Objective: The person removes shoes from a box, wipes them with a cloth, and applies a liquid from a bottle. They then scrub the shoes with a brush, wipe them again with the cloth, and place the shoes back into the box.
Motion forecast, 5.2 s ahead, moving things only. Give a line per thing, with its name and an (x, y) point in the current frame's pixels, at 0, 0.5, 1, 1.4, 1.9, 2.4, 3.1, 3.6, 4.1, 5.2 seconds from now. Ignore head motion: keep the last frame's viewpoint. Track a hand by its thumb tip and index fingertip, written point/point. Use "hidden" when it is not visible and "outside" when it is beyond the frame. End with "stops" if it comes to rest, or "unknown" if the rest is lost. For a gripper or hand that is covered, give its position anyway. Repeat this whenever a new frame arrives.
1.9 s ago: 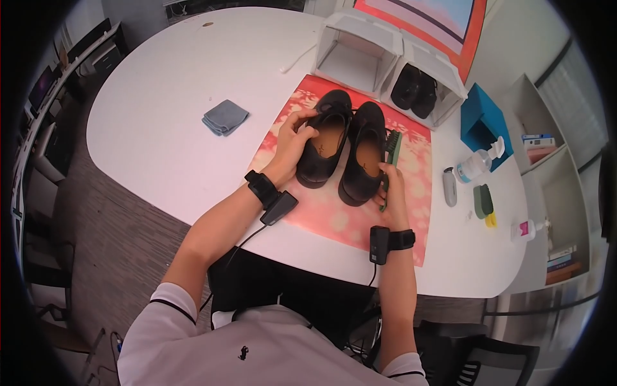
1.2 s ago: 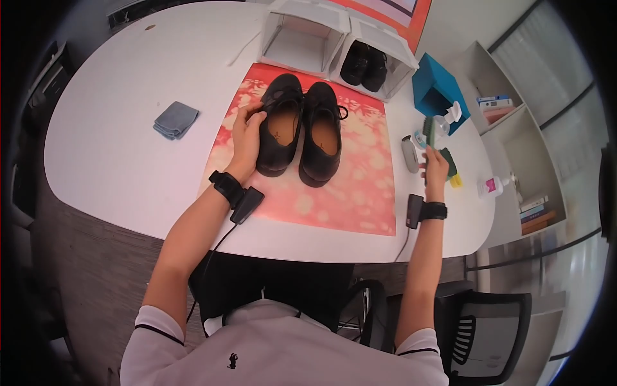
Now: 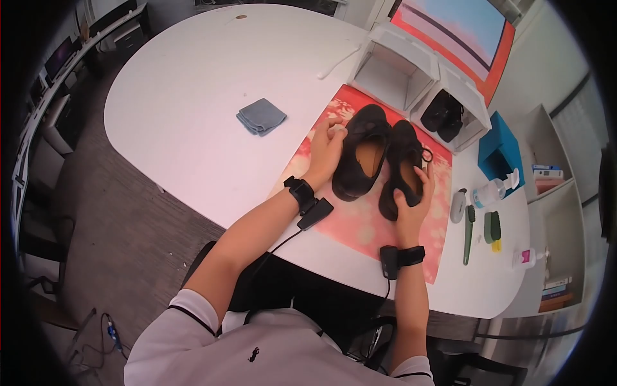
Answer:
black leather lace-up shoe: (362, 152) (362, 152) (363, 151) (372, 151) stops
black leather lace-up shoe: (403, 170) (422, 179) stops
folded blue-gray cloth: (261, 117) (255, 115) (271, 108) (340, 117) (354, 121) (353, 123) (351, 140) (350, 141) (354, 143) (358, 121)
left hand: (343, 132)/(340, 121) (278, 114)/(270, 100) (272, 113)/(273, 105) (335, 129)/(339, 119) (348, 132)/(358, 123) (344, 135)/(356, 126) (338, 152)/(355, 141) (340, 152)/(354, 139) (347, 152)/(356, 138) (348, 129)/(363, 121)
right hand: (396, 192)/(415, 169) (415, 193)/(426, 187) (354, 190)/(371, 174) (364, 184)/(385, 185) (366, 182)/(382, 185) (366, 182)/(383, 187) (363, 182)/(383, 174) (359, 183)/(390, 161) stops

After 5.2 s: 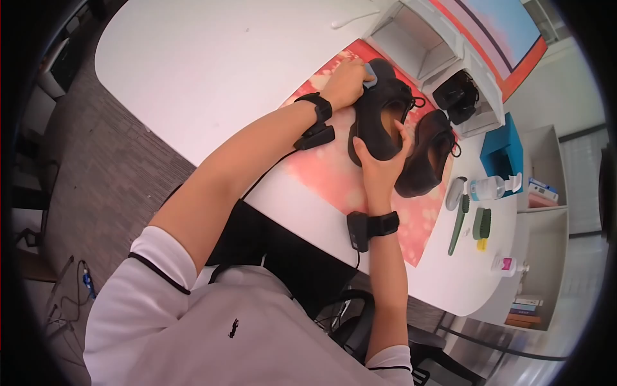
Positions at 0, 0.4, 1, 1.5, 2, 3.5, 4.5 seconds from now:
folded blue-gray cloth: (368, 76) (363, 84) (359, 100) (359, 113) (369, 146) (381, 64) (433, 152)
left hand: (355, 82)/(373, 77) (347, 91)/(368, 85) (339, 113)/(366, 103) (340, 126)/(368, 114) (344, 149)/(377, 142) (370, 66)/(384, 58) (385, 118)/(401, 74)
right hand: (358, 140)/(396, 122) (358, 140)/(396, 121) (353, 146)/(398, 120) (358, 156)/(399, 119) (359, 159)/(401, 123) (358, 148)/(392, 124) (437, 156)/(438, 148)

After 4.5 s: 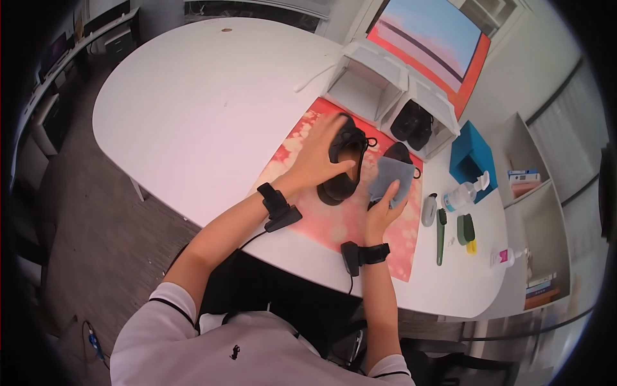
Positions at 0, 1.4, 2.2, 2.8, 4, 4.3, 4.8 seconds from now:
black leather lace-up shoe: (343, 160) (312, 155) (312, 155) (312, 153) (313, 141) (309, 125) (326, 131)
folded blue-gray cloth: (391, 180) (346, 130) (348, 138) (342, 152) (327, 151) (298, 159) (327, 152)
left hand: (345, 163)/(350, 125) (306, 148)/(321, 135) (304, 145)/(316, 134) (303, 140)/(311, 128) (302, 136)/(312, 126) (288, 130)/(299, 133) (301, 126)/(318, 141)
right hand: (394, 182)/(396, 176) (344, 126)/(344, 118) (346, 135)/(348, 131) (336, 145)/(338, 143) (322, 152)/(329, 133) (289, 174)/(284, 147) (320, 159)/(328, 133)

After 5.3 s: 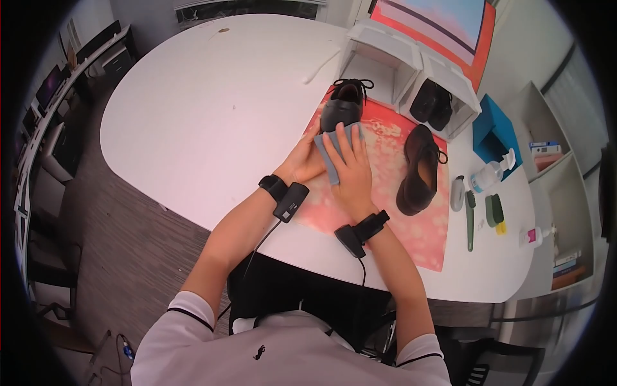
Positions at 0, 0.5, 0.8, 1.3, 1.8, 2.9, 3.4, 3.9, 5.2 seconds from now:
black leather lace-up shoe: (342, 114) (342, 109) (347, 113) (355, 117) (354, 117) (338, 121) (330, 118) (322, 114) (317, 117)
black leather lace-up shoe: (419, 170) (419, 170) (419, 170) (419, 170) (419, 170) (419, 170) (419, 170) (419, 170) (371, 163)
folded blue-gray cloth: (337, 150) (334, 121) (330, 150) (327, 144) (330, 130) (373, 171) (372, 174) (374, 173) (408, 170)
left hand: (317, 119)/(342, 127) (314, 116)/(336, 119) (316, 119)/(336, 124) (327, 128)/(344, 129) (326, 127)/(343, 127) (309, 119)/(318, 120) (327, 146)/(321, 116) (328, 130)/(318, 103) (368, 153)/(366, 131)
right hand: (331, 165)/(328, 134) (336, 139)/(324, 106) (332, 159)/(316, 137) (334, 142)/(328, 123) (337, 130)/(333, 116) (372, 173)/(371, 157) (373, 176)/(370, 161) (376, 178)/(375, 159) (413, 166)/(413, 155)

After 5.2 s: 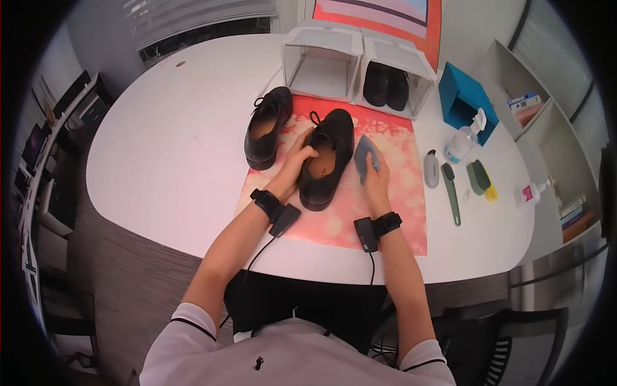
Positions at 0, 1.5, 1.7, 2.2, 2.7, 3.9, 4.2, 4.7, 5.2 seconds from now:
black leather lace-up shoe: (326, 159) (326, 166) (324, 165) (324, 161) (327, 160) (325, 160) (325, 160) (324, 152) (338, 149)
folded blue-gray cloth: (366, 157) (330, 117) (329, 118) (355, 138) (354, 124) (331, 176) (342, 165) (312, 186) (361, 162)
left hand: (317, 151)/(315, 130) (316, 152)/(316, 132) (314, 151)/(315, 133) (313, 152)/(318, 133) (312, 153)/(318, 136) (310, 149)/(316, 136) (312, 147)/(316, 134) (310, 143)/(316, 135) (322, 146)/(347, 152)
right hand: (370, 152)/(369, 141) (327, 114)/(326, 116) (328, 114)/(328, 116) (347, 139)/(344, 124) (351, 125)/(352, 114) (325, 182)/(335, 156) (336, 168)/(342, 147) (299, 193)/(308, 163) (333, 165)/(360, 136)

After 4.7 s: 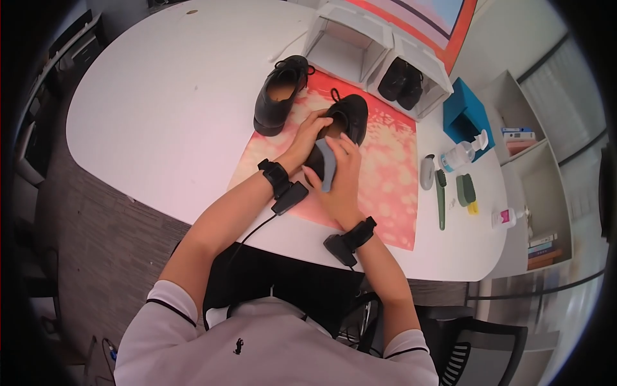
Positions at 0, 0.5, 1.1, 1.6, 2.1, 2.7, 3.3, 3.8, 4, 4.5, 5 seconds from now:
black leather lace-up shoe: (337, 132) (359, 133) (363, 130) (363, 155) (363, 147) (356, 139) (361, 151) (357, 147) (359, 140) (354, 125) (344, 121)
folded blue-gray cloth: (327, 164) (385, 153) (350, 163) (370, 121) (380, 111) (375, 103) (368, 129) (360, 128) (357, 135) (346, 158) (372, 130)
left hand: (327, 120)/(332, 113) (342, 126)/(363, 138) (340, 125)/(356, 142) (352, 140)/(359, 156) (345, 133)/(359, 148) (341, 130)/(352, 146) (347, 138)/(356, 150) (341, 131)/(352, 142) (338, 131)/(350, 140) (329, 124)/(342, 132) (325, 122)/(350, 127)
right hand: (310, 169)/(330, 140) (356, 148)/(390, 127) (337, 181)/(330, 144) (367, 122)/(364, 108) (376, 113)/(372, 97) (372, 106)/(366, 99) (364, 136)/(358, 119) (347, 138)/(344, 123) (343, 145)/(343, 125) (340, 175)/(324, 146) (369, 127)/(368, 116)

